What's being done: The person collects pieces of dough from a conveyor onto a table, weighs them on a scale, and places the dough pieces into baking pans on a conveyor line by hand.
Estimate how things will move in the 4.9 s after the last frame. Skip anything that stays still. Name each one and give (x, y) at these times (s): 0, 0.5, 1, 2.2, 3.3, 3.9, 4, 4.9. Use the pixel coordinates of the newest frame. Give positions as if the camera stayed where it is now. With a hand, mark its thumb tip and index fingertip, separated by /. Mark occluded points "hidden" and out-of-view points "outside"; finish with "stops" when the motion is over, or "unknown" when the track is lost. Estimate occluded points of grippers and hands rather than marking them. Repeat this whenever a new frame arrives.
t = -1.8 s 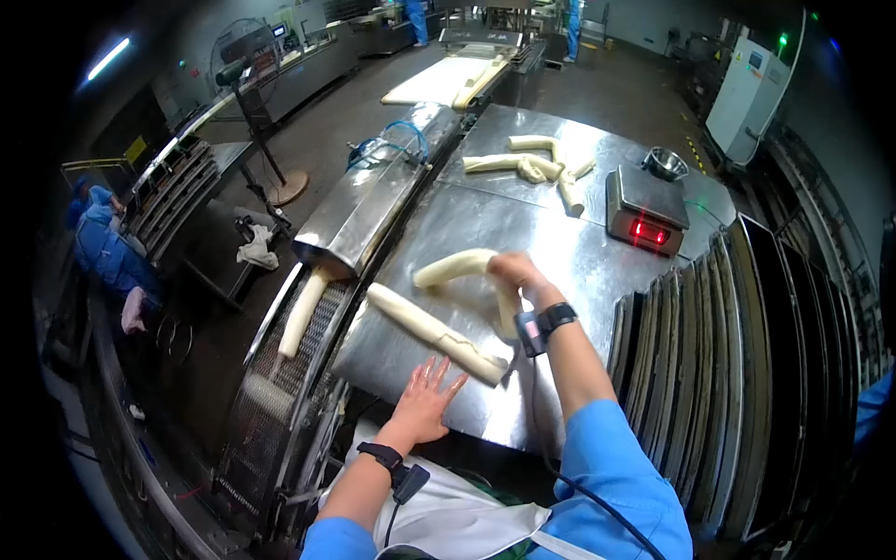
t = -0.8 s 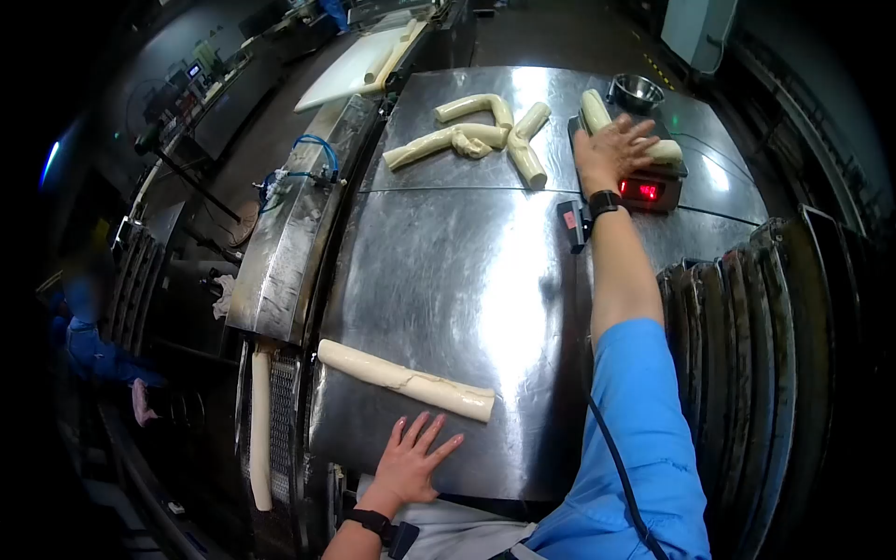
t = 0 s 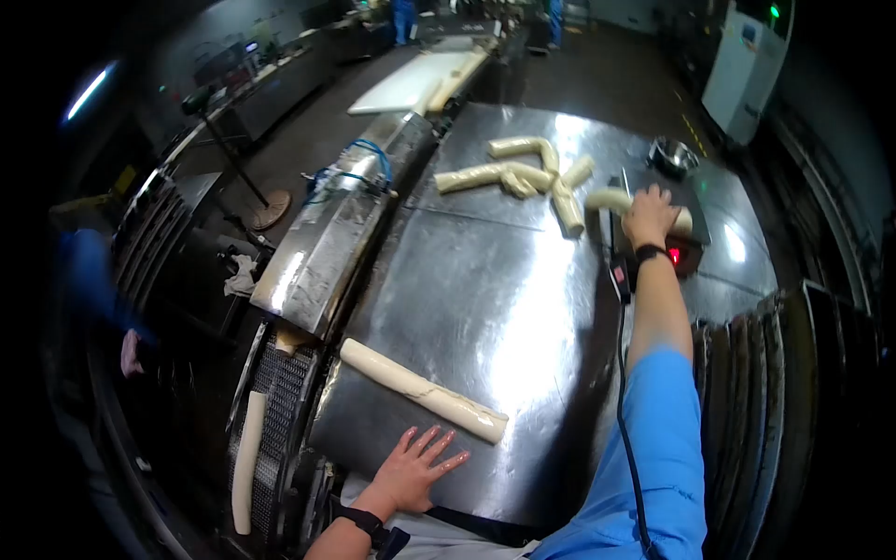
dough log: (638, 209) (474, 222) stops
dough log with a split seam: (424, 392) (399, 358) (434, 354) (518, 307) (660, 207) (658, 212) (660, 211) hidden
dough log: (246, 462) (246, 462) (253, 498) (409, 368) (423, 372) (423, 372) (423, 372) (452, 366)
dough log: hidden (234, 501) (234, 501) (234, 501) (234, 501) (234, 501) (234, 501) outside
left hand: (435, 496)/(468, 454) (426, 490)/(457, 458) (251, 530)/(232, 521) (361, 464)/(347, 427) (461, 495)/(462, 450) (459, 493)/(460, 449) (456, 494)/(458, 450) (232, 534)/(205, 521)
right hand: (631, 212)/(640, 202) (376, 381)/(369, 344) (463, 416)/(431, 387) (518, 364)/(518, 322) (633, 217)/(675, 196) (630, 226)/(649, 202) (637, 237)/(654, 234) (403, 423)/(399, 391)

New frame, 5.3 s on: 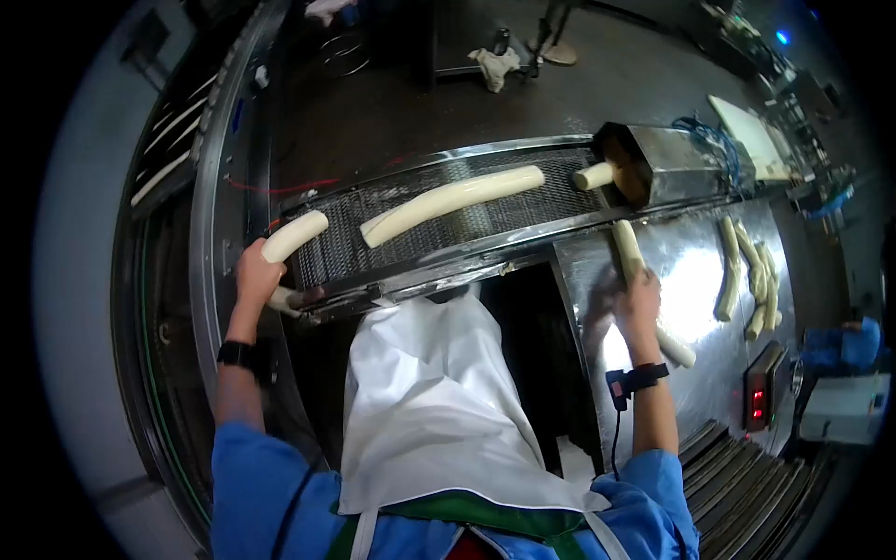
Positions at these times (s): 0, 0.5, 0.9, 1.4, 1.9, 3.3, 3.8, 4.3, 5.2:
dough log: (643, 297) (647, 272) stops
dough log: (283, 245) (611, 278) (653, 321) (669, 312) (704, 331) (785, 375) (801, 380) (791, 384) (786, 380)
dough log: (451, 197) (451, 197) (381, 210) (492, 253) (651, 327) (682, 343) stops
dough log: (594, 176) (594, 176) (594, 176) (594, 176) (594, 176) (646, 362) (652, 352) (645, 354) (662, 316)
dough log: hidden hidden hidden hidden hidden (699, 242) (699, 242) (699, 242) (460, 195)
left hand: (280, 264)/(273, 251) (591, 272)/(630, 266) (352, 237)/(342, 207) (533, 248)/(524, 239) (643, 353)/(647, 314) (631, 332)/(632, 300) (643, 325)/(644, 291) (646, 326)/(646, 294) (419, 221)/(394, 211)
right hand: (625, 292)/(640, 260) (600, 308)/(624, 298) (659, 364)/(650, 362) (653, 320)/(669, 317) (705, 325)/(698, 327) (780, 372)/(783, 379) (801, 378)/(799, 389) (786, 350)/(804, 367) (778, 382)/(784, 381)

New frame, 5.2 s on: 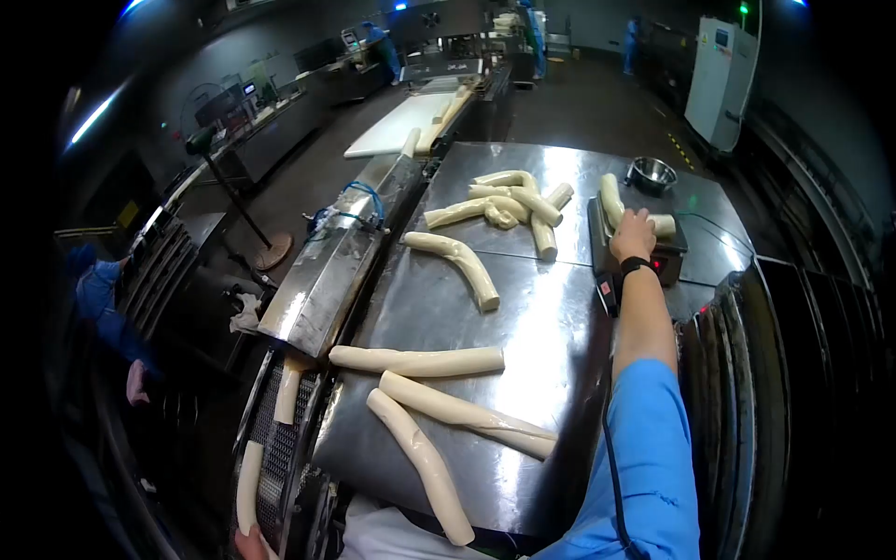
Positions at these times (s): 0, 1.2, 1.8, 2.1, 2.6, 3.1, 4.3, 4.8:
dough log: (626, 217) (593, 203) stops
dough log: (248, 497) (393, 468) (408, 438) (413, 426) stops
dough log: (287, 392) (279, 427) (285, 465) (282, 519) (380, 456) (422, 450) stops
dough log: hidden hidden (249, 433) (249, 433) (249, 433) (249, 433) (392, 397) (416, 396)
left hand: (256, 527)/(248, 529) (272, 498)/(251, 480) (277, 496)/(267, 485) (271, 536)/(275, 530) outside/(214, 554) unknown
right hand: (623, 230)/(628, 217) (412, 474)/(405, 445) (450, 450)/(422, 433) (359, 514)/(323, 480) (412, 491)/(417, 471) (297, 492)/(273, 483) (444, 418)/(457, 395) (442, 390)/(452, 383)

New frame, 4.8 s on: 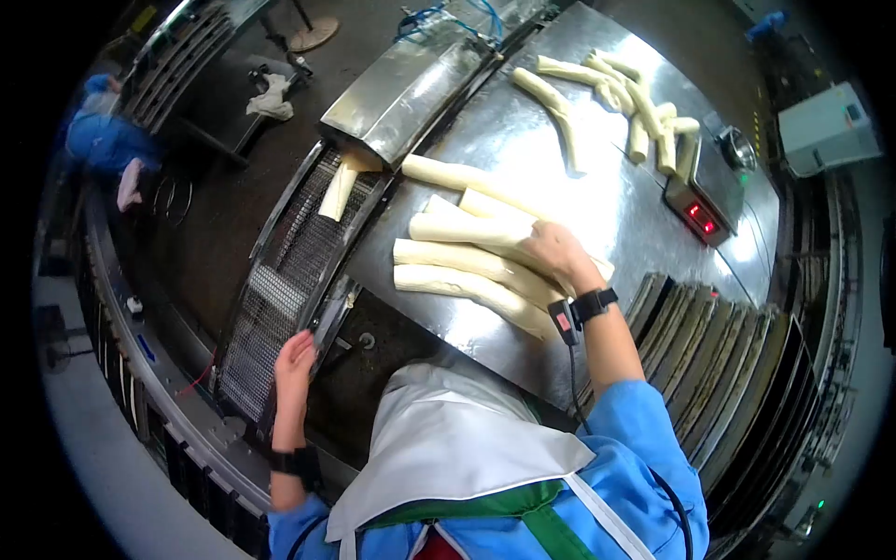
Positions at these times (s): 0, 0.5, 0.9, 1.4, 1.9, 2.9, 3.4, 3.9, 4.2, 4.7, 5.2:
dough log: (469, 260) (469, 260) (429, 265) (337, 495) outside outside outside outside outside stops
dough log: (479, 265) (479, 265) (447, 286) (358, 524) outside outside outside outside stops
dough log: (477, 291) (462, 282) (425, 300) (331, 552) outside outside stops
dough log: (490, 235) (498, 244) (454, 275) (337, 492) outside outside outside outside outside outside outside
dough log: (339, 189) (339, 189) (339, 189) (339, 189) (339, 189) (279, 495) outside outside stops
dough log: hidden hidden hidden hidden hidden hidden hidden (307, 449) (307, 449) (269, 302) (245, 319)
left hand: (311, 351)/(305, 332) (415, 273)/(397, 258) (445, 306)/(452, 294) (356, 544)/(334, 519) outside outside outside outside outside outside outside
right hand: (524, 241)/(527, 235) (535, 278)/(543, 246) (467, 306)/(461, 285) (361, 534)/(325, 507) (341, 555)/(329, 551) (271, 499)/(257, 483) outside (334, 558)/(329, 558) (284, 495)/(280, 493) (275, 311)/(267, 296) (258, 319)/(247, 309)

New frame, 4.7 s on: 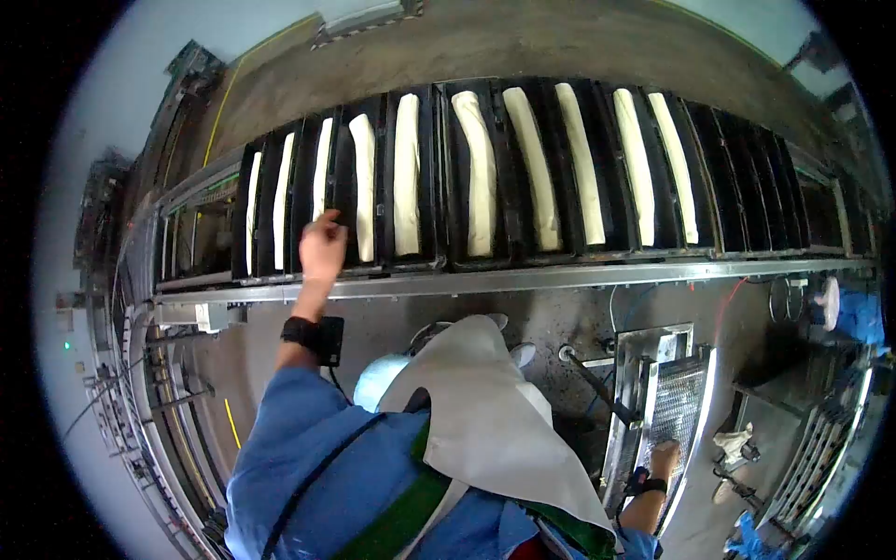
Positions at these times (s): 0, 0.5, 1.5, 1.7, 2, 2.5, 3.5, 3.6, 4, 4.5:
dough log: hidden hidden hidden hidden hidden hidden outside outside (541, 543) (560, 529)
dough log: (322, 182) (317, 182) (359, 195) (359, 195) hidden hidden hidden hidden hidden hidden
dough log: (664, 469) (684, 438) (737, 197) stops
dough log: hidden hidden (670, 518) (670, 518) (676, 509) (813, 433) (619, 149) (640, 192) (509, 156) (509, 156)
left hand: (344, 227)/(335, 215) (312, 222)/(311, 239) (538, 202)/(550, 176) (614, 253)/(631, 235) (632, 264)/(646, 254) (649, 229)/(662, 216) (649, 185)/(627, 167) (673, 229)/(660, 211) (650, 497)/(670, 497) (630, 503)/(647, 505)
right hand: (660, 446)/(671, 444) (675, 428)/(687, 421) (728, 388)/(737, 379) (663, 468)/(685, 465) (657, 483)/(675, 479) (785, 451)/(796, 433) outside outside outside (525, 559)/outside

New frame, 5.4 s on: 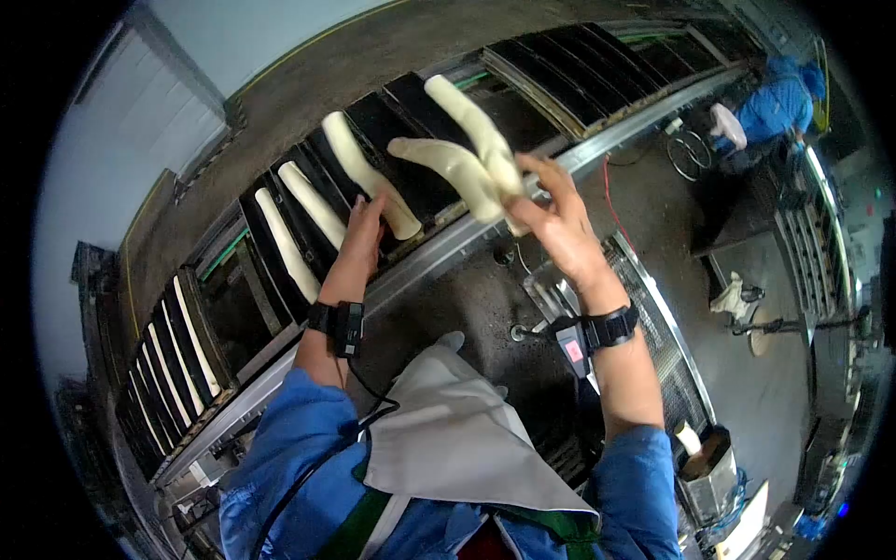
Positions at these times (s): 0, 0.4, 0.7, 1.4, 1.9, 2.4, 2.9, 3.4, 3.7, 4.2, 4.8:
dough log: (483, 140) (440, 135) (440, 135) (440, 135) hidden hidden hidden hidden hidden hidden hidden
dough log: (455, 168) (401, 174) (392, 182) (312, 208) hidden hidden hidden hidden hidden hidden hidden
dough log: (367, 174) (347, 184) (346, 176) (346, 176) hidden hidden hidden hidden hidden hidden hidden
dough log: (689, 438) (689, 438) (689, 438) (676, 401) (653, 440) (601, 525) (611, 548) outside outside outside outside
dough log: hidden hidden hidden hidden hidden (719, 465) (719, 465) (704, 447) (699, 445) (693, 423) (708, 493)
left hand: (379, 184)/(366, 196) (355, 177)/(337, 177) (400, 195)/(377, 172) (334, 237)/(327, 219) (566, 273)/(577, 249) (660, 342)/(674, 333) (687, 410)/(699, 407) (680, 403)/(696, 393) (679, 396)/(694, 386) (665, 374)/(689, 362) (705, 435)/(700, 422)
right hand: (511, 202)/(523, 162) (557, 314)/(561, 301) (587, 353)/(586, 349) (649, 372)/(672, 358) (672, 494)/(675, 492) (601, 538)/(607, 541) outside/(612, 555) outside outside outside outside

